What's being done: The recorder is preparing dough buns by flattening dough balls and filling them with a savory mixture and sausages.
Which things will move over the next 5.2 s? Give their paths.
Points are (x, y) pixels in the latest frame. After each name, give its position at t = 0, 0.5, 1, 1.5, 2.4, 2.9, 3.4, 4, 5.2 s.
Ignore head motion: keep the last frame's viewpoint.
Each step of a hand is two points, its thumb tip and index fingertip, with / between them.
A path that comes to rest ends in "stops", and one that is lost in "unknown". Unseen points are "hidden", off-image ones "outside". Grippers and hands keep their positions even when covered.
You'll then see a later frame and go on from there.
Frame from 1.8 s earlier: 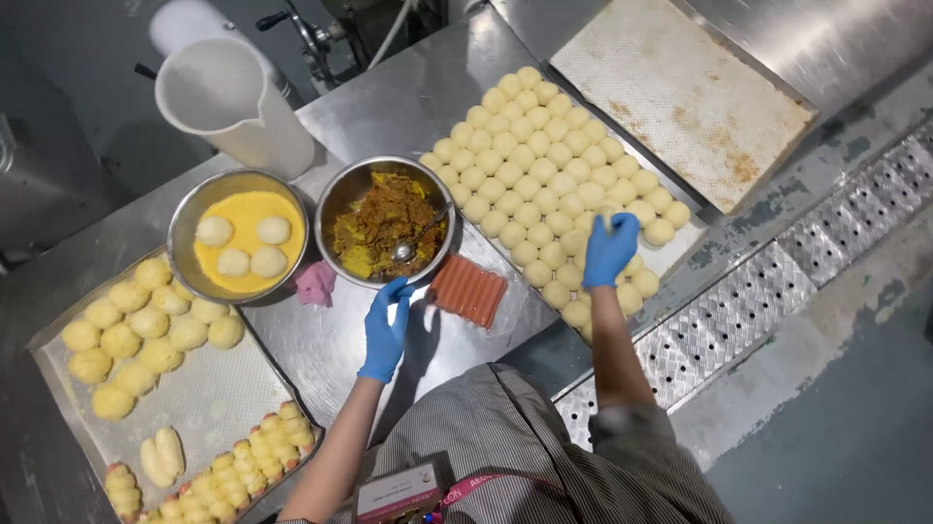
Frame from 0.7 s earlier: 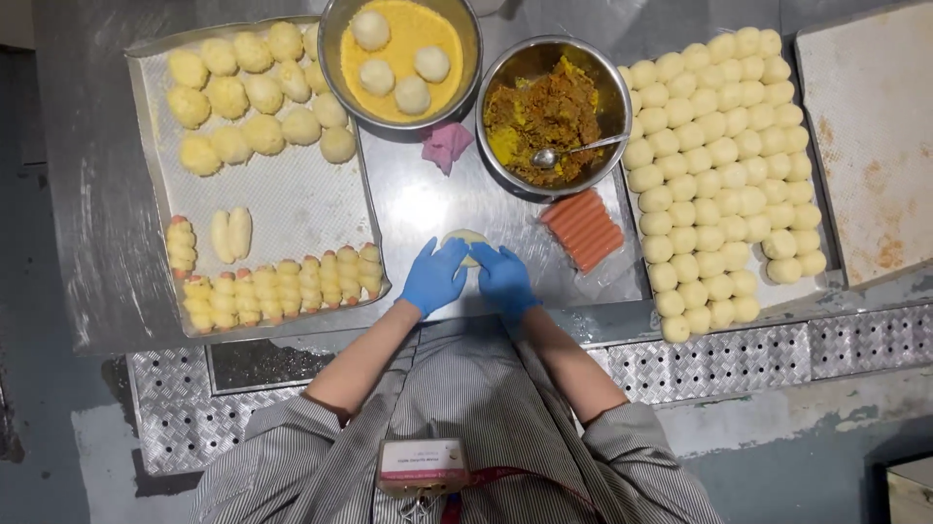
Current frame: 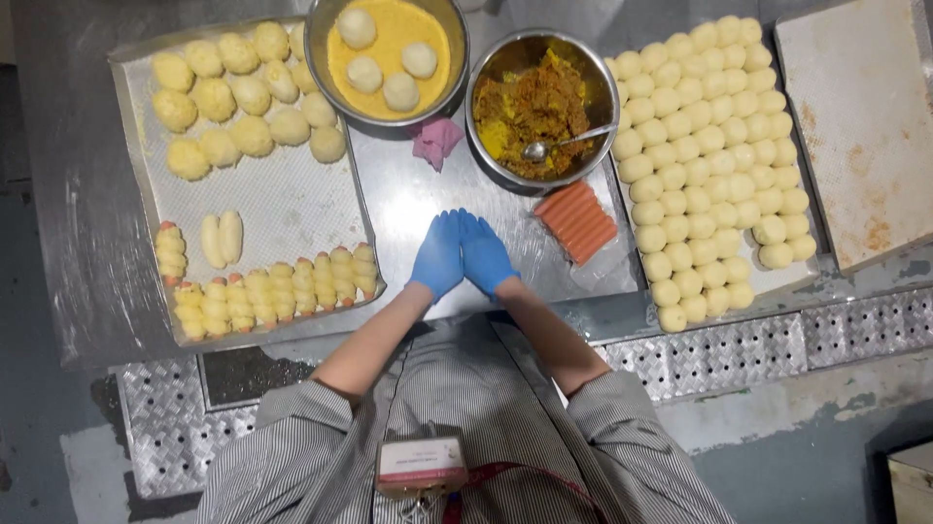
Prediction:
pale dough ball: (458, 227) (455, 219) (458, 233) (455, 244) (458, 236) (463, 241) (428, 229) (443, 237) (470, 262)
left hand: (454, 247)/(455, 213) (453, 282)/(454, 234) (447, 303)/(450, 261) (446, 261)/(449, 224) (448, 269)/(445, 234) (453, 223)/(440, 210) (414, 229)/(423, 210) (411, 224)/(424, 211) (465, 214)/(467, 209)
right hand: (465, 250)/(456, 217) (457, 265)/(460, 229) (464, 294)/(465, 259) (465, 254)/(459, 223) (460, 269)/(475, 233) (452, 286)/(458, 253) (431, 245)/(437, 223) (477, 200)/(477, 188) (496, 219)/(484, 216)

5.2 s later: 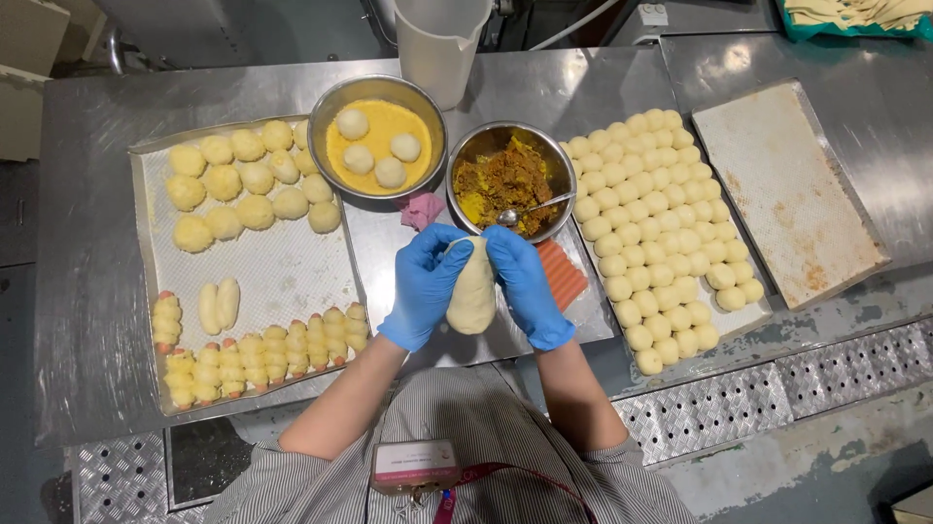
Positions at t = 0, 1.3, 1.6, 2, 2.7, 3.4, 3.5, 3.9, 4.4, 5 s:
pale dough ball: (471, 288) (467, 226) (441, 245) (449, 233) (478, 227) (463, 230) (461, 227) (488, 197) (507, 177) (463, 184)
metal spoon: (534, 208) (534, 208) (532, 199) (533, 199) (535, 216) (529, 222) (532, 217) (537, 204) (521, 188) (531, 212)
left hand: (465, 247)/(465, 244) (434, 203)/(469, 203) (427, 243)/(437, 232) (430, 239)/(444, 230) (466, 221)/(478, 214) (451, 227)/(460, 218) (448, 224)/(456, 214) (474, 193)/(484, 185) (488, 174)/(505, 164) (467, 191)/(461, 170)
right hand: (490, 248)/(479, 251) (578, 149)/(551, 141) (554, 196)/(563, 185) (546, 211)/(550, 209) (553, 225)/(554, 226) (542, 224)/(537, 223) (544, 224)/(538, 222) (554, 209)/(547, 202) (540, 222)/(537, 197) (543, 217)/(542, 215)

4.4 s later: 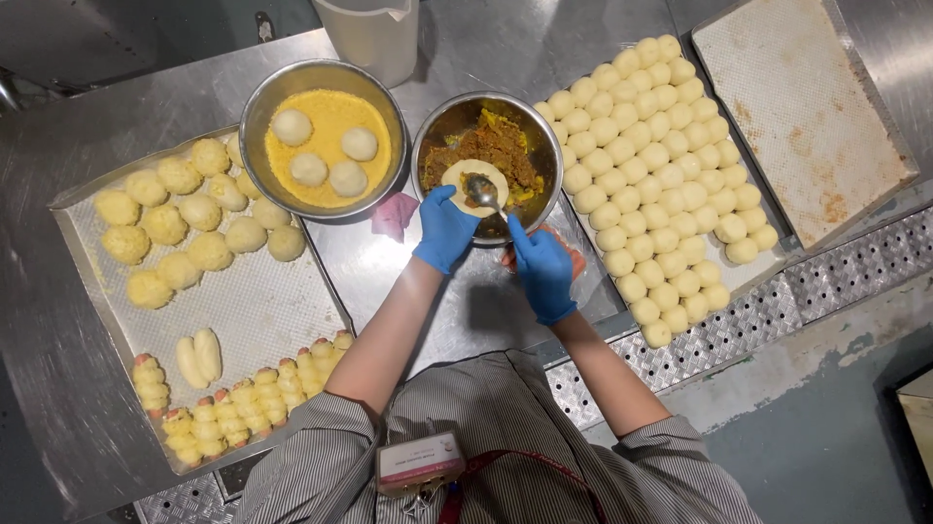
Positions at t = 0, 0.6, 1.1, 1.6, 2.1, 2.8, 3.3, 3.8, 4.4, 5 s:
pale dough ball: (475, 188) (424, 207) (406, 233) (445, 207) (440, 253) (426, 317) (428, 328) (422, 339) (435, 357) (454, 325)
metal spoon: (493, 202) (510, 215) (499, 233) (484, 209) (510, 215) stops
left hand: (452, 189)/(472, 169) (430, 218)/(420, 187) (406, 242)/(397, 210) (438, 225)/(440, 179) (436, 267)/(433, 224) (430, 319)/(421, 288) (423, 327)/(420, 292) (417, 327)/(415, 290) (435, 360)/(444, 322) (444, 317)/(445, 306)
right hand: (518, 245)/(510, 219) (523, 227)/(522, 223) (521, 234)/(517, 231) (503, 243)/(497, 221) (483, 253)/(485, 235) (450, 318)/(446, 302) (447, 321)/(439, 303) (437, 336)/(432, 318) (448, 359)/(443, 346) (457, 341)/(449, 328)

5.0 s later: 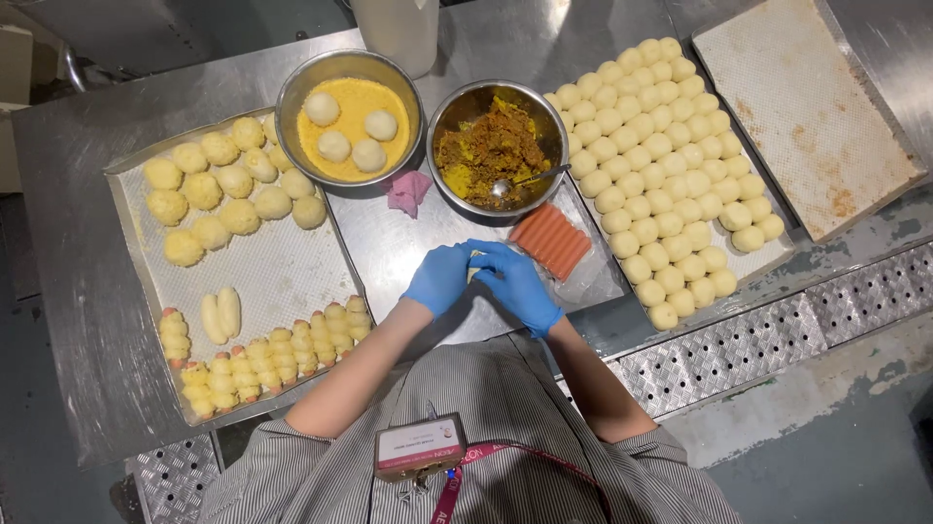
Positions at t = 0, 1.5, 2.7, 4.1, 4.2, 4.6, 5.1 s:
pale dough ball: (475, 265) (680, 320) (536, 261) (494, 237) (492, 240) (484, 217) (480, 209)
left hand: (466, 263)/(466, 255) (673, 325)/(711, 296) (529, 214)/(542, 232) (472, 205)/(499, 208) (474, 205)/(501, 202) (461, 200)/(477, 186) (453, 194)/(472, 179)
right hand: (479, 274)/(471, 260) (689, 327)/(700, 319) (559, 261)/(556, 232) (503, 251)/(490, 220) (501, 244)/(491, 210) (488, 240)/(486, 215) (486, 276)/(485, 240)

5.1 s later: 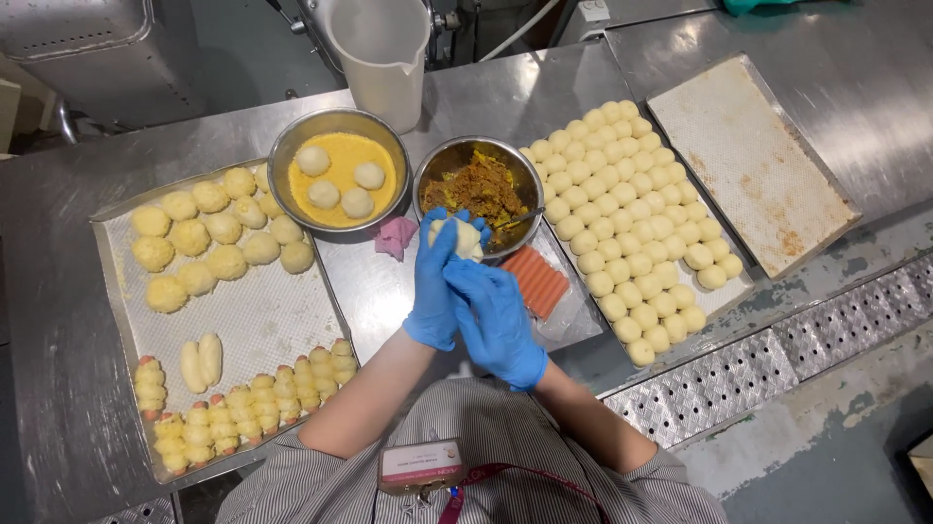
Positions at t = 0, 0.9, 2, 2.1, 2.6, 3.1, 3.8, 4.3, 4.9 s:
pale dough ball: (458, 239) (362, 147) (343, 142) stops
pale dough ball: (681, 295) (681, 295) (682, 291) (685, 286) (712, 232) (425, 347) (418, 344) (415, 329) (415, 338)
left hand: (432, 223)/(450, 211) (369, 153)/(358, 127) (394, 211)/(388, 189) (404, 223)/(403, 205) (537, 257)/(539, 244) (420, 346)/(409, 336) (423, 367)/(423, 337) (415, 355)/(412, 316) (410, 351)/(406, 313)
right hand: (462, 298)/(461, 263) (503, 279)/(505, 248) (678, 287)/(686, 292) (677, 284)/(690, 287) (706, 236)/(738, 214) (430, 353)/(431, 326) (441, 362)/(422, 346) (435, 352)/(415, 320) (434, 349)/(407, 317)

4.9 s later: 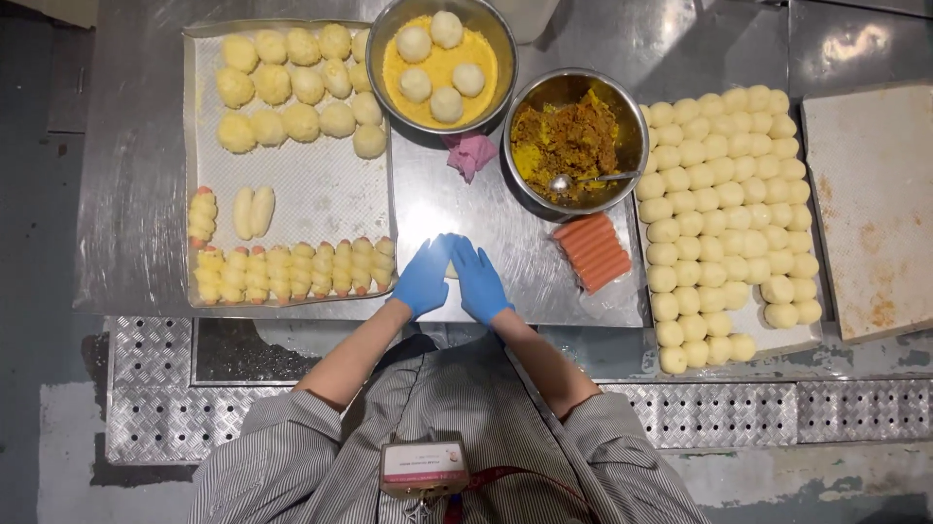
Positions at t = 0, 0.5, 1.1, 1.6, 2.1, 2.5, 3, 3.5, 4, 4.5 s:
pale dough ball: (450, 263) (452, 257) (451, 257) (452, 257) (457, 256) (460, 245) (432, 272) (457, 274) (510, 235) (579, 234)
left hand: (442, 274)/(451, 236) (439, 306)/(447, 262) (447, 291)/(450, 265) (455, 271)/(448, 243) (440, 301)/(445, 261) (445, 307)/(453, 269) (425, 262)/(420, 247) (444, 271)/(439, 263) (492, 184)/(526, 181) (572, 217)/(569, 207)
right hand: (465, 281)/(451, 240) (452, 312)/(452, 264) (455, 294)/(452, 268) (458, 271)/(458, 243) (466, 301)/(468, 266) (466, 291)/(466, 268) (425, 278)/(425, 241) (452, 282)/(469, 229) (526, 273)/(532, 221) (588, 209)/(588, 204)

